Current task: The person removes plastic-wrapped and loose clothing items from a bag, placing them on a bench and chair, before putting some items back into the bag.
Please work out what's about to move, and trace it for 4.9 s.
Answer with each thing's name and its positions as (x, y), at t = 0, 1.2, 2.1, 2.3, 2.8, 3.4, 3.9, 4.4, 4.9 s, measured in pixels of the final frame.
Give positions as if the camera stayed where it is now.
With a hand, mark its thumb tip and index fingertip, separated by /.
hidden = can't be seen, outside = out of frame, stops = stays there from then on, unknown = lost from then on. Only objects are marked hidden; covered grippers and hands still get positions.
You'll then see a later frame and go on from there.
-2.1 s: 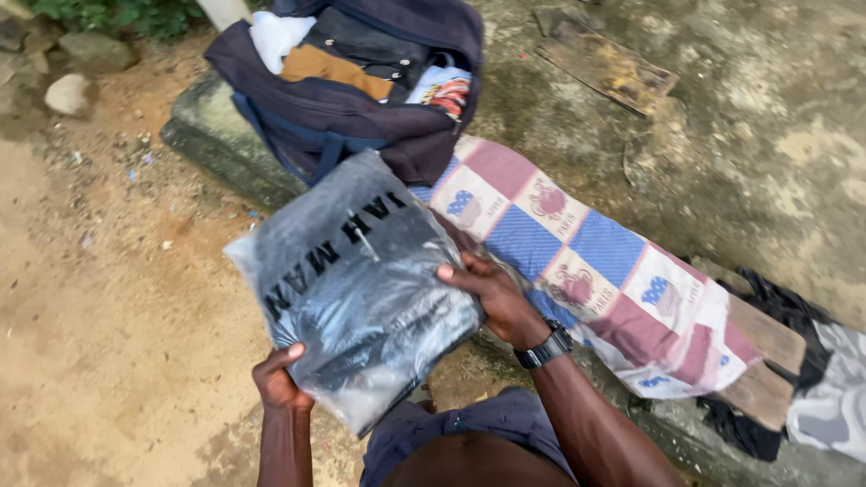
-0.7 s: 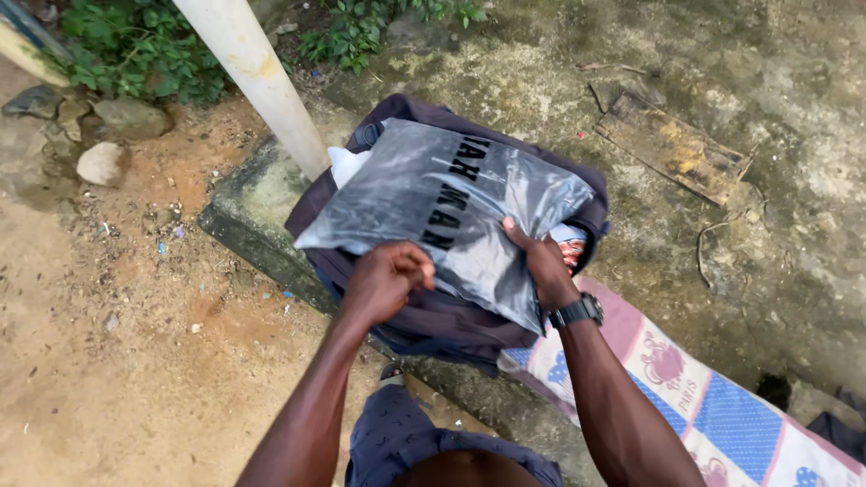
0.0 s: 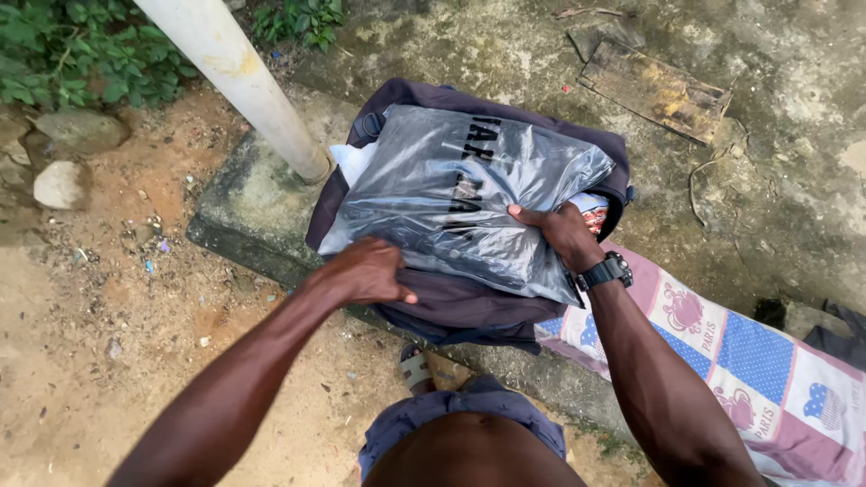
plastic-wrapped garment with black lettering: (467, 200) (451, 210) (478, 181) (469, 172) (447, 179) (443, 182) (458, 211) (458, 211) (448, 215)
dark grey denim shorts with metal eyelets: (533, 342) (533, 342) (533, 342) (533, 342) (533, 342) (533, 342) (506, 122) (496, 129) (491, 119)
dark purple duffel bag: (467, 216) (460, 221) (468, 217) (471, 213) (468, 201) (440, 202) (463, 215) (463, 220) (459, 187)
left hand: (414, 302)/(378, 286) (457, 317)/(426, 302) (495, 273)/(497, 268) (515, 163)/(511, 124) (521, 219)/(512, 175) (525, 214)/(513, 184) (491, 108)/(489, 94) (501, 135)/(495, 121) (475, 160)/(475, 158)
right hand: (515, 212)/(522, 221) (523, 238)/(523, 238) (520, 314)/(530, 291) (524, 276)/(539, 264) (514, 256)/(522, 252) (559, 147)/(560, 130) (509, 189)/(536, 163) (527, 189)/(527, 173) (506, 143)/(514, 141)

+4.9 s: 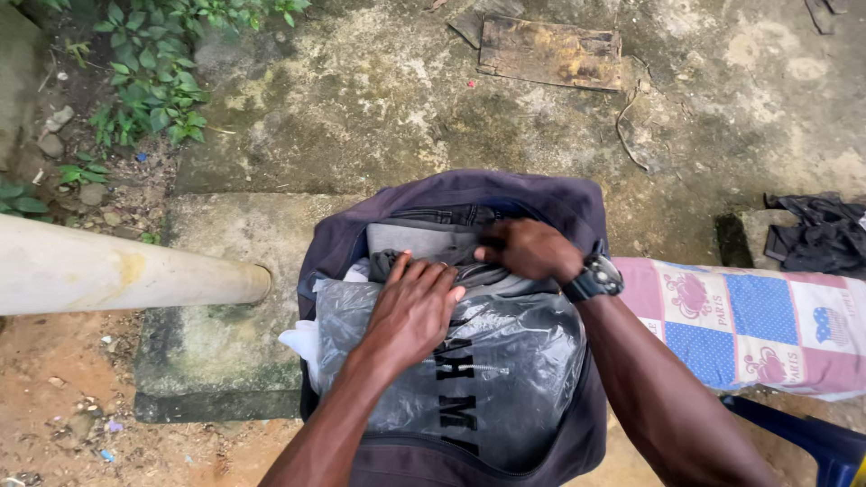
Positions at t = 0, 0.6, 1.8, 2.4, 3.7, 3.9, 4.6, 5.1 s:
plastic-wrapped garment with black lettering: (453, 368) (452, 374) (470, 376) (460, 362) (409, 305) (411, 305) (421, 316) (421, 316)
grey denim shorts with white drawstring: (430, 235) (430, 235) (435, 244) (488, 212) (676, 313) (639, 321) (687, 333) (704, 338)
dark grey denim shorts with metal eyelets: (474, 280) (473, 309) (512, 314) (503, 304) (452, 219) (455, 221) (417, 222) (417, 222)
left hand: (455, 287)/(449, 272) (486, 309)/(441, 295) (476, 316)/(444, 292) (485, 328)/(440, 288) (439, 230)/(409, 215) (445, 231)/(422, 214) (543, 311)/(552, 262) (539, 291)/(544, 258)
right hand: (476, 245)/(479, 229) (495, 321)/(484, 295) (447, 269)/(440, 230) (508, 185)/(502, 157) (760, 345)/(735, 332) (691, 368)/(688, 366) (594, 293)/(592, 274) (589, 286)/(594, 282)

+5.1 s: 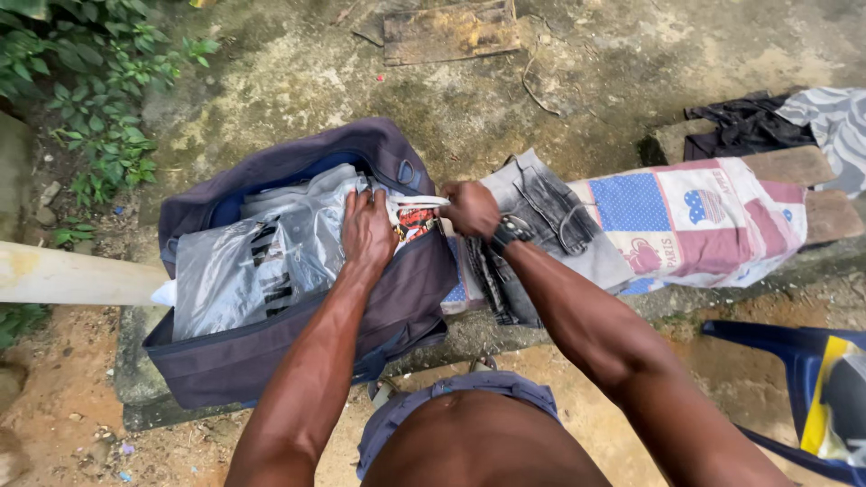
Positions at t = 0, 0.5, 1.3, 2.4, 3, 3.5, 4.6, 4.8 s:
plastic-wrapped garment with black lettering: (264, 264) (264, 264) (264, 264) (264, 264) (262, 252) (272, 246) (304, 243) (279, 255)
grey denim shorts with white drawstring: (548, 237) (547, 239) (526, 254) stops
dark purple duffel bag: (304, 268) (304, 268) (293, 275) (299, 276) (306, 271) (303, 266) (301, 263) (269, 279)
left hand: (388, 226)/(382, 194) (396, 228)/(393, 218) (325, 281)/(303, 296) (318, 285)/(310, 292) (289, 281)/(260, 237) (297, 282)/(273, 235) (240, 265)/(198, 242) (266, 280)/(206, 249)
right hand: (436, 212)/(444, 209) (557, 140)/(558, 137) (361, 215)/(377, 192) (304, 183)/(311, 182) (250, 179)/(255, 188) (188, 158)/(193, 166) (274, 265)/(269, 273) (352, 315)/(343, 314)

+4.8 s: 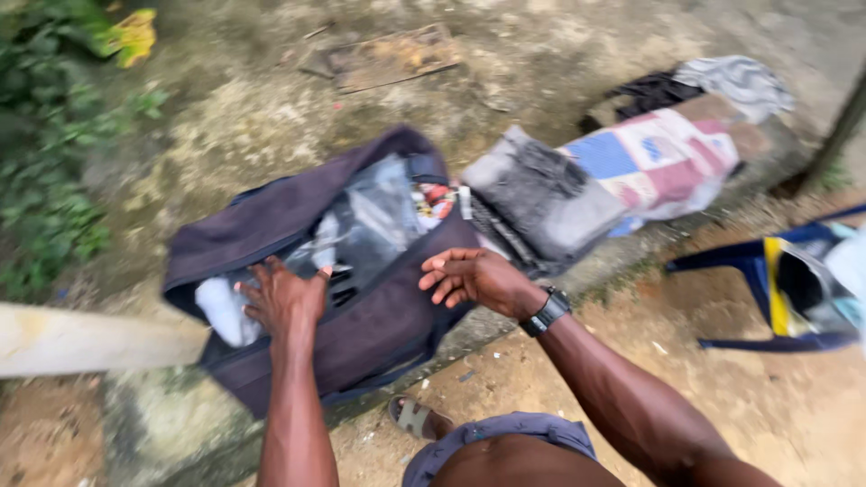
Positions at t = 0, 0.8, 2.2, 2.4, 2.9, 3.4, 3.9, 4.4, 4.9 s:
plastic-wrapped garment with black lettering: (332, 243) hidden hidden hidden hidden (309, 249) stops
empty translucent plastic bag: (850, 271) (850, 271) outside outside (865, 279) (767, 276) (701, 217) (678, 163) (669, 177)
dark purple duffel bag: (325, 271) hidden hidden hidden (302, 295) stops
left hand: (329, 267)/(262, 251) (702, 331)/(722, 347) (826, 270)/(816, 275) outside/(846, 287) outside (734, 279)/(721, 272) (631, 265)/(608, 265) (591, 212)/(580, 222) (592, 219)/(587, 223)
right hand: (441, 259)/(427, 265) (795, 376)/(772, 368) (865, 277)/(859, 278) outside outside (837, 256)/(808, 248) (829, 144)/(792, 139) (787, 119)/(767, 116) (750, 131)/(741, 134)

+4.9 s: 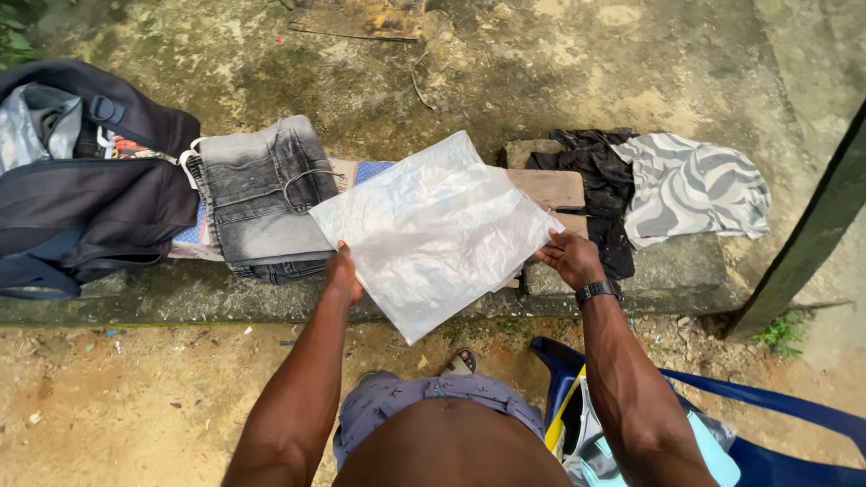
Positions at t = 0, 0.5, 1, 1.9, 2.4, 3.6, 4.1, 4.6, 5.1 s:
plastic-wrapped garment with black lettering: (34, 124) (34, 124) (34, 124) outside outside outside outside outside outside
dark grey denim shorts with metal eyelets: hidden hidden hidden (62, 145) (62, 145) (41, 111) outside (15, 109) (32, 108)
empty translucent plastic bag: (433, 237) (436, 197) (425, 203) stops
dark purple duffel bag: (84, 176) (84, 176) (84, 176) (25, 167) outside stops
left hand: (344, 240)/(357, 245) (386, 243)/(391, 248) (319, 270)/(323, 277) (15, 137)/(5, 126) outside outside outside outside outside
right hand: (554, 234)/(553, 234) (514, 226)/(505, 229) (457, 241)/(456, 232) (64, 190)/(100, 194) (80, 143)/(125, 154) (83, 131)/(116, 103) (24, 163)/(16, 112) (54, 171)/(58, 130) (52, 142)/(100, 112)

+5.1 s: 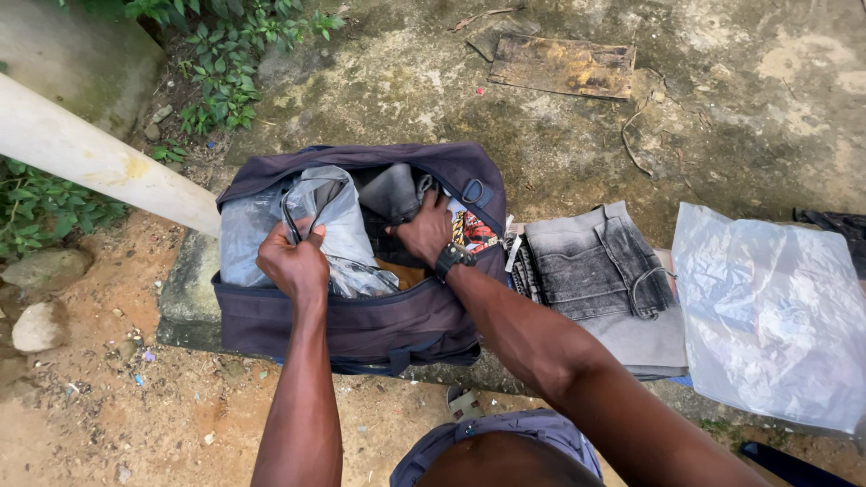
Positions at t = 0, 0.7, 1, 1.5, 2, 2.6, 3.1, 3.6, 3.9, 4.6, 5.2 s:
plastic-wrapped garment with black lettering: (304, 233) (305, 231) (305, 229) (301, 231) (290, 242) (288, 242) (279, 253) (269, 262) (400, 220) stops
dark grey denim shorts with metal eyelets: (390, 200) (380, 204) (380, 205) (382, 205) (384, 210) (397, 217) (398, 237) (441, 156) (570, 169) (718, 429) outside
left hand: (322, 228)/(307, 219) (322, 227)/(307, 220) (323, 227)/(308, 220) (312, 229)/(298, 222) (293, 244)/(271, 238) (295, 248)/(276, 245) (275, 248)/(258, 249) (319, 226)/(316, 227) (477, 236)/(467, 210) (639, 359)/(651, 356) (747, 428)/(743, 428)
right hand: (390, 230)/(425, 198) (392, 261)/(391, 218) (395, 259)/(391, 225) (396, 257)/(400, 212) (383, 199)/(395, 182) (327, 207)/(322, 200) (389, 200)/(371, 191) (560, 54)/(577, 41) (679, 106)/(668, 114) outside/(824, 431) outside

